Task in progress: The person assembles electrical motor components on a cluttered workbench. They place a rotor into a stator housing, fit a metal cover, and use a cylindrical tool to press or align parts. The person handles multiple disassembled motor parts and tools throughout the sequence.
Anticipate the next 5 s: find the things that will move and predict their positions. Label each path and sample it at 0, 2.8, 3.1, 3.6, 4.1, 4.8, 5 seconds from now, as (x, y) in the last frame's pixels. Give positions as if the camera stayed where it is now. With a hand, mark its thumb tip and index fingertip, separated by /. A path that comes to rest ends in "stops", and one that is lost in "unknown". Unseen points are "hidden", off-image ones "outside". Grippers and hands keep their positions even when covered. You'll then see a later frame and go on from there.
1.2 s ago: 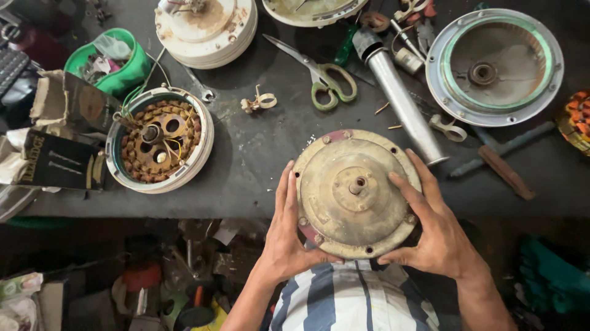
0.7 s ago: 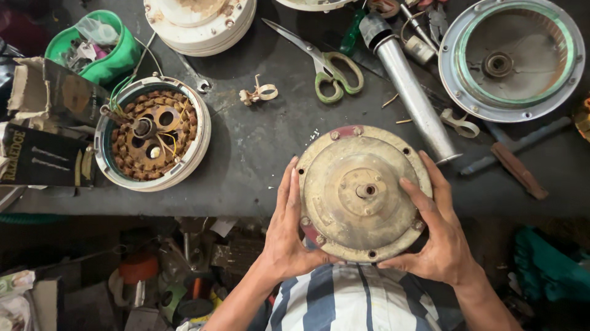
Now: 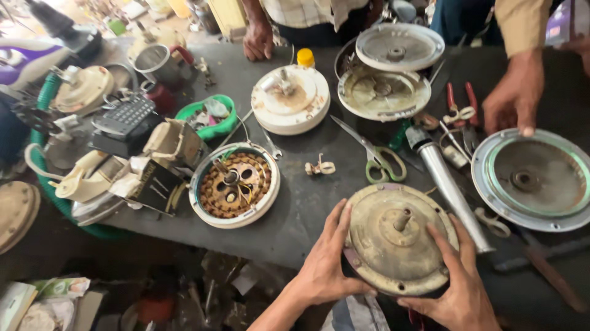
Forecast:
small metal bolt: hidden hidden hidden hidden hidden (405, 306) (411, 295)
left hand: (373, 297)/(346, 203) (237, 45)/(239, 30) (282, 99)/(297, 70) (320, 204)/(336, 175) (318, 210)/(320, 178) (384, 317)/(366, 263) (393, 310)/(362, 245)
right hand: (400, 303)/(432, 226) (423, 238)/(428, 224) (428, 268)/(431, 245) (435, 290)/(437, 260) (458, 287)/(461, 266) (414, 315)/(415, 301) (424, 308)/(419, 291)

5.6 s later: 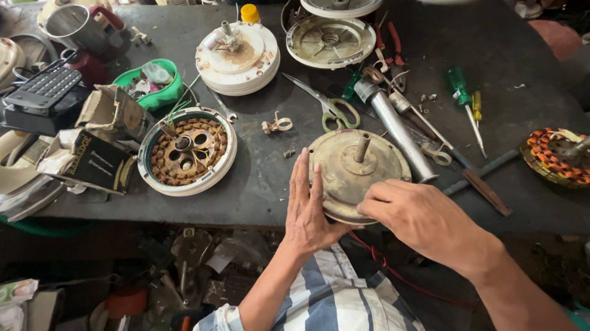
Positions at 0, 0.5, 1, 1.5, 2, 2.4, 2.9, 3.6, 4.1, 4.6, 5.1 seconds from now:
small metal bolt: hidden hidden hidden (366, 224) (388, 214) (386, 213) (388, 214) (387, 214) (387, 217) (386, 212) (388, 211)
left hand: (361, 222)/(316, 163) (357, 221)/(319, 166) (358, 220)/(315, 170) (365, 229)/(322, 184) (353, 242)/(325, 199) (354, 231)/(303, 168) (357, 231)/(306, 169) (357, 231)/(307, 170) (358, 233)/(305, 173) (357, 231)/(304, 171) (292, 155)/(292, 123)
right hand: (375, 217)/(366, 210) (373, 222)/(365, 214) (369, 227)/(369, 216) (370, 223)/(380, 216) (387, 215)/(397, 207) (384, 212)/(397, 209) (382, 214)/(395, 202) (389, 214)/(398, 205) (389, 216)/(398, 211) (389, 215)/(395, 208) (396, 216)/(402, 207)

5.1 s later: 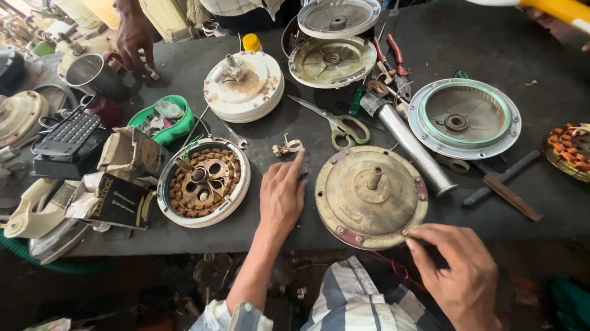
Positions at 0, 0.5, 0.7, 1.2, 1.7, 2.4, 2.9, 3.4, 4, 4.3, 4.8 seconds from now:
left hand: (302, 182)/(299, 151) (298, 193)/(299, 158) (307, 198)/(323, 165) (319, 197)/(357, 165) (319, 208)/(293, 158) (345, 247)/(286, 175) (345, 246)/(283, 177) (345, 244)/(284, 178) (330, 238)/(280, 175) (291, 175)/(276, 136) (283, 153)/(282, 127)
right hand: (413, 240)/(418, 230) (450, 254)/(453, 244) (455, 253)/(458, 244) (459, 257)/(462, 248) (399, 239)/(399, 228) (317, 197)/(317, 194) (313, 195)/(314, 185) (315, 194)/(317, 190) (314, 198)/(313, 190) (312, 197)/(315, 190) (309, 196)/(316, 189)

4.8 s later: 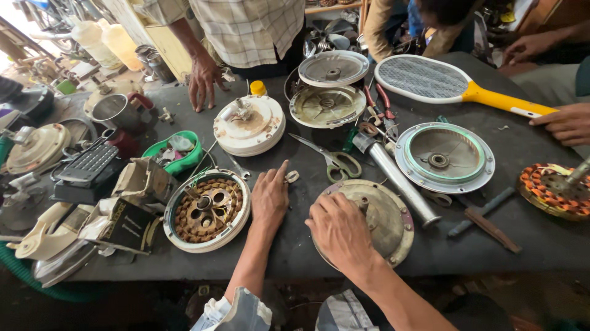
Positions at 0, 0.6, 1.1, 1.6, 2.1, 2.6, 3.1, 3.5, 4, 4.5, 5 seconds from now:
small cream plastic ring clip: (291, 177) (286, 204) (286, 213) (287, 213) (288, 211) (289, 212) (288, 214) (288, 214) (290, 213) (294, 196) (300, 184)
left hand: (285, 185)/(285, 161) (281, 214)/(277, 184) (281, 224)/(276, 196) (282, 223)/(277, 197) (284, 222)/(279, 197) (283, 222)/(278, 197) (283, 224)/(279, 197) (283, 225)/(279, 199) (285, 224)/(280, 198) (287, 205)/(284, 178) (300, 196)/(295, 169)
right hand: (308, 223)/(314, 217) (309, 226)/(310, 218) (306, 225)/(313, 218) (303, 224)/(313, 216) (308, 225)/(313, 216) (307, 226)/(311, 217) (308, 226)/(312, 216) (309, 228)/(311, 217) (308, 226)/(311, 217) (309, 224)/(314, 214) (307, 241)/(313, 226)

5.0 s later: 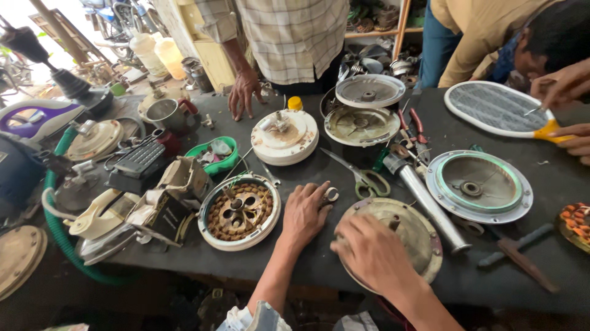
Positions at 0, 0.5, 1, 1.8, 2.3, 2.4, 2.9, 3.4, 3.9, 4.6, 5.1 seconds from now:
off-white round motor cover plate: (361, 125) (364, 120) (360, 121) (242, 146) (221, 173) (218, 172) (187, 181) (176, 188) (172, 191) (170, 194) (167, 189)
left hand: (329, 205)/(327, 179) (362, 148)/(373, 125) (350, 134)/(358, 127) (211, 170)/(220, 151) (193, 198)/(200, 179) (193, 198)/(197, 179) (174, 211)/(172, 195) (167, 221)/(165, 206) (167, 218)/(164, 205) (165, 221)/(163, 209) (162, 216)/(158, 203)
right hand: (335, 248)/(342, 234) (497, 256)/(502, 248) (493, 260)/(494, 250) (491, 267)/(491, 261) (485, 264)/(486, 259) (474, 260)/(473, 255) (260, 212)/(257, 195) (228, 189)/(232, 181) (221, 186)/(223, 181) (215, 179)/(221, 180) (213, 177)/(205, 168)

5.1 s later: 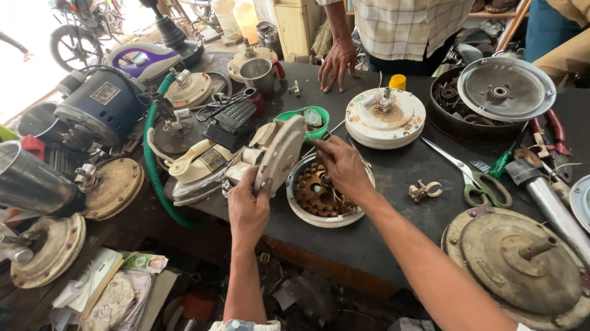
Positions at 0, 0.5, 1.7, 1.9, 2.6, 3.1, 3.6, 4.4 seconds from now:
off-white round motor cover plate: (281, 155) (282, 147) (299, 141) (301, 140) (303, 142) (319, 145) (324, 146) (330, 151)
left hand: (266, 181)/(263, 167) (270, 173)/(267, 160) (288, 173)/(285, 156) (291, 171)/(287, 154) (292, 172)/(290, 155) (300, 177)/(302, 158) (307, 179)/(308, 160) (309, 189)/(325, 168)
right hand: (318, 152)/(311, 140) (314, 158)/(313, 151) (318, 160)/(315, 150) (319, 160)/(316, 152) (321, 160)/(316, 150) (323, 161)/(331, 155) (332, 165)/(334, 155) (336, 166)/(334, 158)

